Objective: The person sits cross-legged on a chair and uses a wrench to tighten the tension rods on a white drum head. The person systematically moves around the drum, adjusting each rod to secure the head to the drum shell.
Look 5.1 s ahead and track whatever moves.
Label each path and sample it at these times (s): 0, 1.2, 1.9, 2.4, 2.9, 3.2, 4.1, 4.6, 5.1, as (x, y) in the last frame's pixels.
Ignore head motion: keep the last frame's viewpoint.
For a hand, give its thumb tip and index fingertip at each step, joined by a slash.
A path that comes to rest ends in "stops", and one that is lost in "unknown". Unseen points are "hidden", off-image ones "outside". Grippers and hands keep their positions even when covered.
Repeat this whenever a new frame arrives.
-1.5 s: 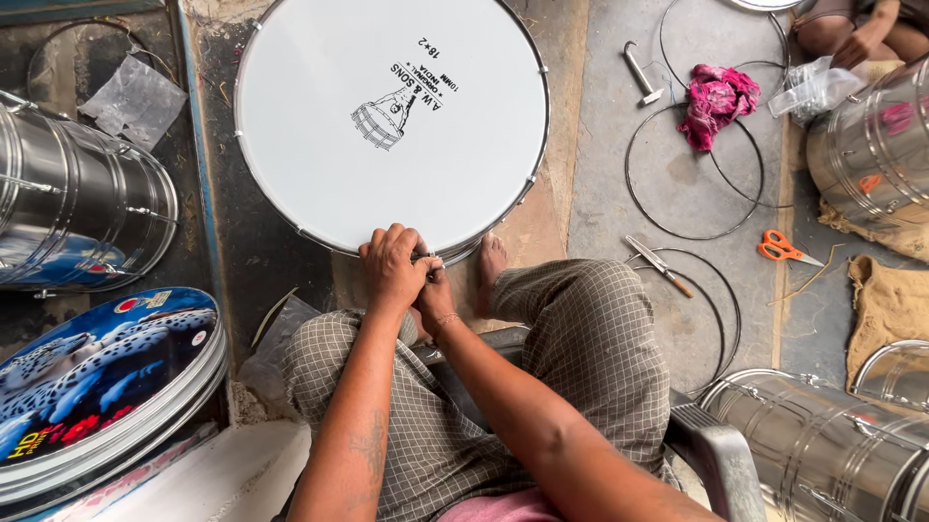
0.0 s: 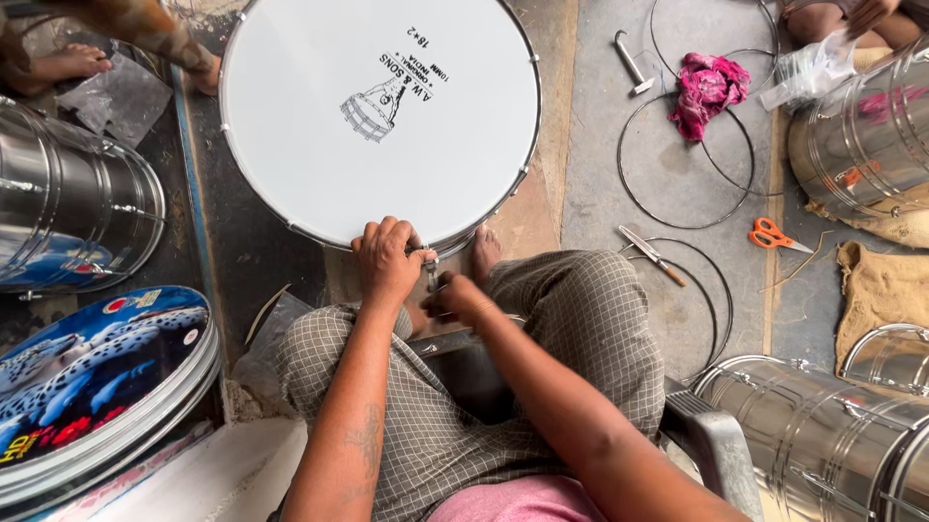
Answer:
large steel drum with white head: (380, 99) (382, 99) (379, 99) (384, 105) (381, 105) (382, 106) (380, 105) (381, 119) (384, 115)
small silver open-end wrench: (433, 281) (451, 258) (430, 265) (453, 258) (433, 268) (442, 265) (433, 277) (453, 264) (432, 272)
right hand: (430, 298)/(435, 290) (461, 258)/(460, 255) (397, 267)/(401, 262) (470, 254)/(473, 238) (406, 274)/(405, 269) (448, 271)/(450, 277) (424, 280)/(419, 279) (463, 279)/(464, 281) (415, 275)/(411, 273)

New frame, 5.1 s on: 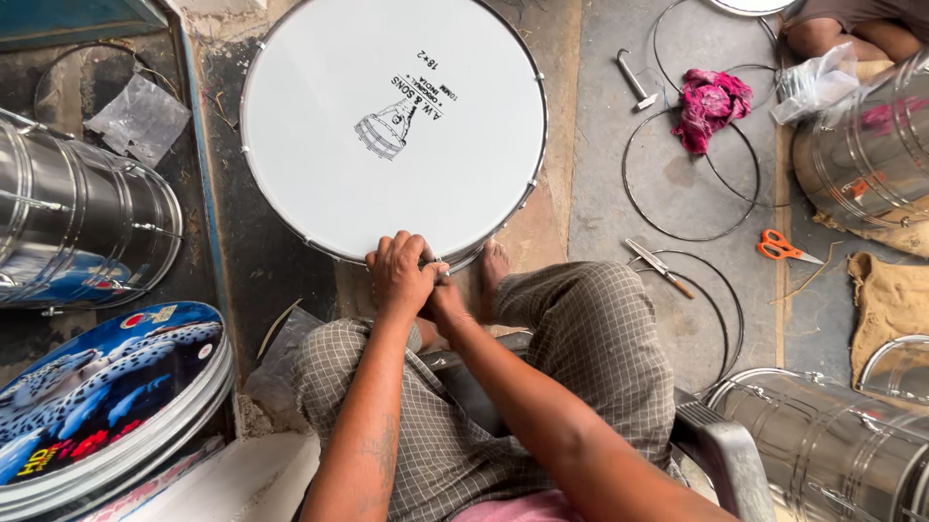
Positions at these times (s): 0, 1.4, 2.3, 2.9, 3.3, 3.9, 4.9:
large steel drum with white head: (393, 123) (403, 148) (403, 151) (406, 141) (401, 137) (402, 137) (399, 129)
small silver open-end wrench: (440, 277) (560, 171) (443, 345) (403, 302) (428, 282) (405, 304) (476, 294)
left hand: (446, 267)/(424, 261) (413, 268)/(409, 281) (445, 286)/(424, 278) (364, 251)/(356, 243) (365, 252)/(357, 245) (365, 252)/(359, 244) (456, 273)/(433, 263)
right hand: (424, 280)/(419, 278) (544, 190)/(543, 185) (438, 352)/(432, 348) (414, 306)/(412, 312) (425, 293)/(418, 298) (420, 308)/(414, 311) (475, 297)/(471, 303)

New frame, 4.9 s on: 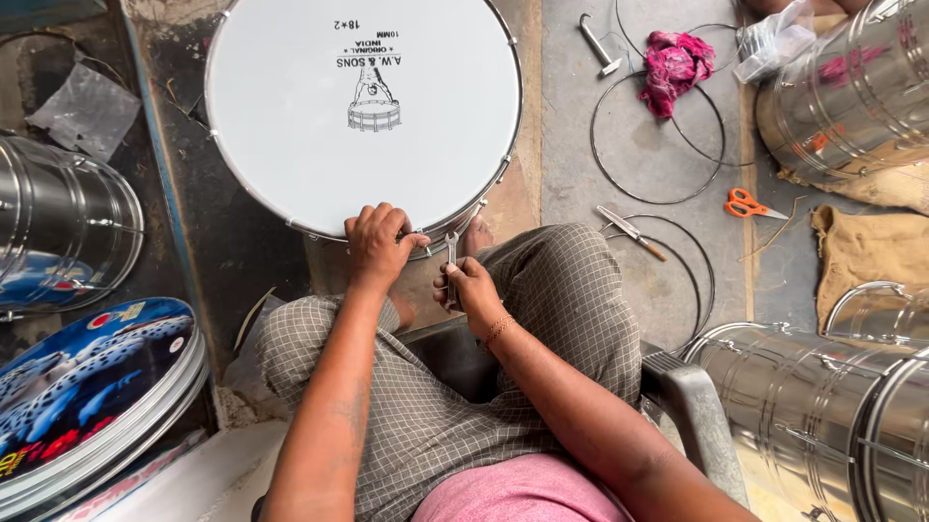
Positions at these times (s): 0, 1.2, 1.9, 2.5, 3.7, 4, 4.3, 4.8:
large steel drum with white head: (363, 93) (369, 91) (367, 88) (370, 101) (418, 95) (393, 105) (375, 107) (395, 94)
small silver open-end wrench: (451, 261) (440, 244) (424, 251) (448, 251) (481, 233) (464, 256) (421, 284) (459, 238)
left hand: (429, 238)/(405, 229) (433, 235)/(417, 222) (430, 237)/(414, 224) (428, 240)/(413, 227) (461, 237)/(446, 219) (448, 244)/(424, 231) (434, 249)/(418, 236) (451, 233)/(433, 214)
right hand: (451, 264)/(447, 270) (443, 260)/(437, 256) (403, 254)/(400, 250) (446, 270)/(447, 260) (472, 239)/(483, 251) (449, 273)/(449, 288) (415, 290)/(413, 286) (444, 242)/(447, 246)

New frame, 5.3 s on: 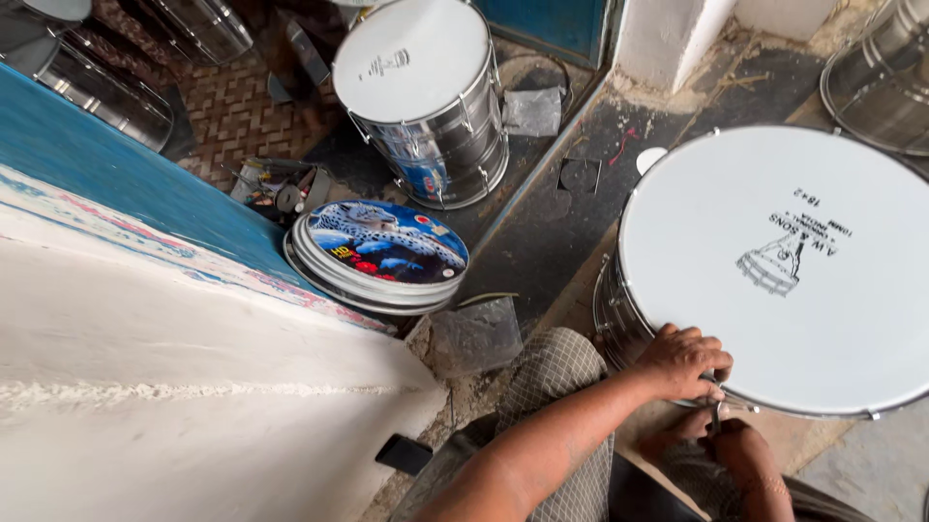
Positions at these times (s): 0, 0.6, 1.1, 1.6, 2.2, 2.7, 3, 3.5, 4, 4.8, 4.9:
large steel drum with white head: (781, 273) (757, 263) (759, 256) (743, 258) (760, 266) (763, 272) (758, 269) (759, 267) (812, 304) (762, 248) (761, 247)
small silver open-end wrench: (716, 418) (712, 430) (422, 184) (712, 447) (692, 431) (696, 427) (692, 421) (685, 413) (716, 461) (643, 378) (653, 383)
left hand: (716, 401)/(717, 376) (715, 398)/(715, 372) (709, 391)/(706, 367) (709, 396)/(713, 370) (709, 401)/(708, 375) (714, 401)/(714, 376) (713, 399)/(712, 374) (708, 398)/(707, 372) (728, 432)/(725, 400) (700, 378)/(697, 356) (697, 381)/(693, 357)
right hand: (695, 431)/(705, 436) (710, 442)/(702, 438) (467, 230)/(461, 242) (692, 453)/(691, 445) (683, 448)/(676, 436) (686, 437)/(682, 418) (678, 430)/(676, 413) (656, 410)/(657, 400) (654, 362)/(655, 358) (629, 364)/(643, 361) (626, 373)/(641, 367)

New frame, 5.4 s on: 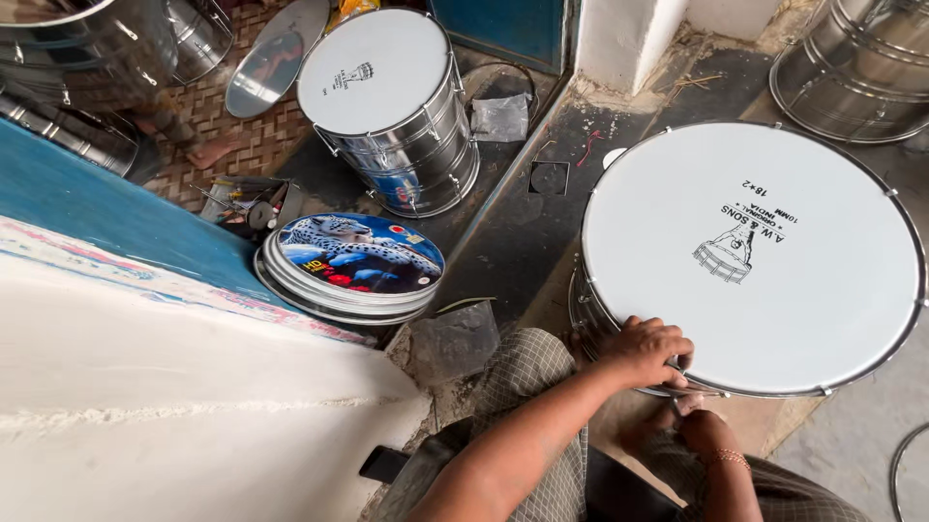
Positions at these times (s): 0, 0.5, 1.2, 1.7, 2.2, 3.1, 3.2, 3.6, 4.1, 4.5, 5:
large steel drum with white head: (752, 261) (740, 279) (715, 271) (750, 275) (712, 249) (708, 241) (703, 244) (705, 245) (765, 265) (746, 269) (737, 260)
small silver open-end wrench: (678, 410) hidden hidden (665, 415) (653, 406) (655, 382) (648, 386) (620, 385) (656, 404) (686, 421) (690, 399)
left hand: (683, 390)/(679, 366) (681, 407)/(672, 374) (671, 410)/(657, 379) (686, 400)/(682, 378) (667, 387)/(665, 363) (665, 378)/(661, 356) (665, 378)/(661, 355) (665, 380)/(661, 357) (699, 402)/(697, 372) (698, 403)/(696, 381) (386, 113)/(385, 95)
right hand: (664, 407)/(671, 409) (638, 406)/(637, 412) (600, 386)/(609, 380) (653, 424)/(654, 425) (637, 430)/(643, 434) (656, 391)/(659, 396) (656, 397)/(660, 399) (603, 385)/(607, 377) (677, 410)/(688, 427) (686, 430)/(683, 431) (688, 408)/(684, 406)

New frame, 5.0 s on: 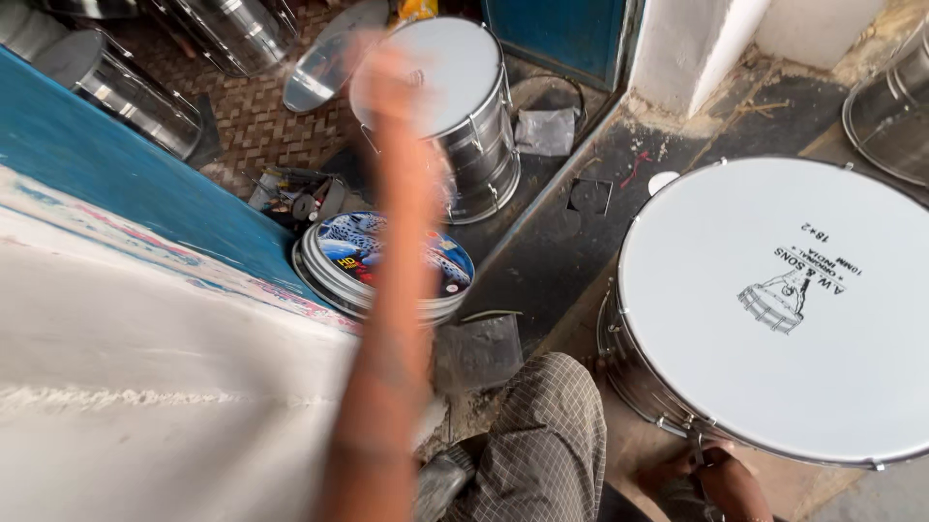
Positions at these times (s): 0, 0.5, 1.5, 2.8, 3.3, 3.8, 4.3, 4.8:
large steel drum with white head: (777, 312) (777, 312) (736, 308) (745, 312) (733, 301) (736, 299) (733, 300) (742, 306)
small silver open-end wrench: (698, 449) hidden hidden hidden hidden (665, 437) (626, 430) (652, 440)
left hand: (444, 128)/(442, 111) (148, 60)/(135, 61) (672, 444)/(667, 417) (683, 442)/(677, 405) (675, 428)/(669, 404) (676, 430)/(668, 403) (674, 431)/(667, 404) (678, 439)/(670, 413)
right hand: (694, 459)/(690, 456) (614, 377)/(623, 405) (620, 422)/(620, 412) (630, 450)/(630, 443) (612, 410)/(616, 400) (690, 452)/(684, 470) (606, 415)/(610, 411) (661, 458)/(666, 460)

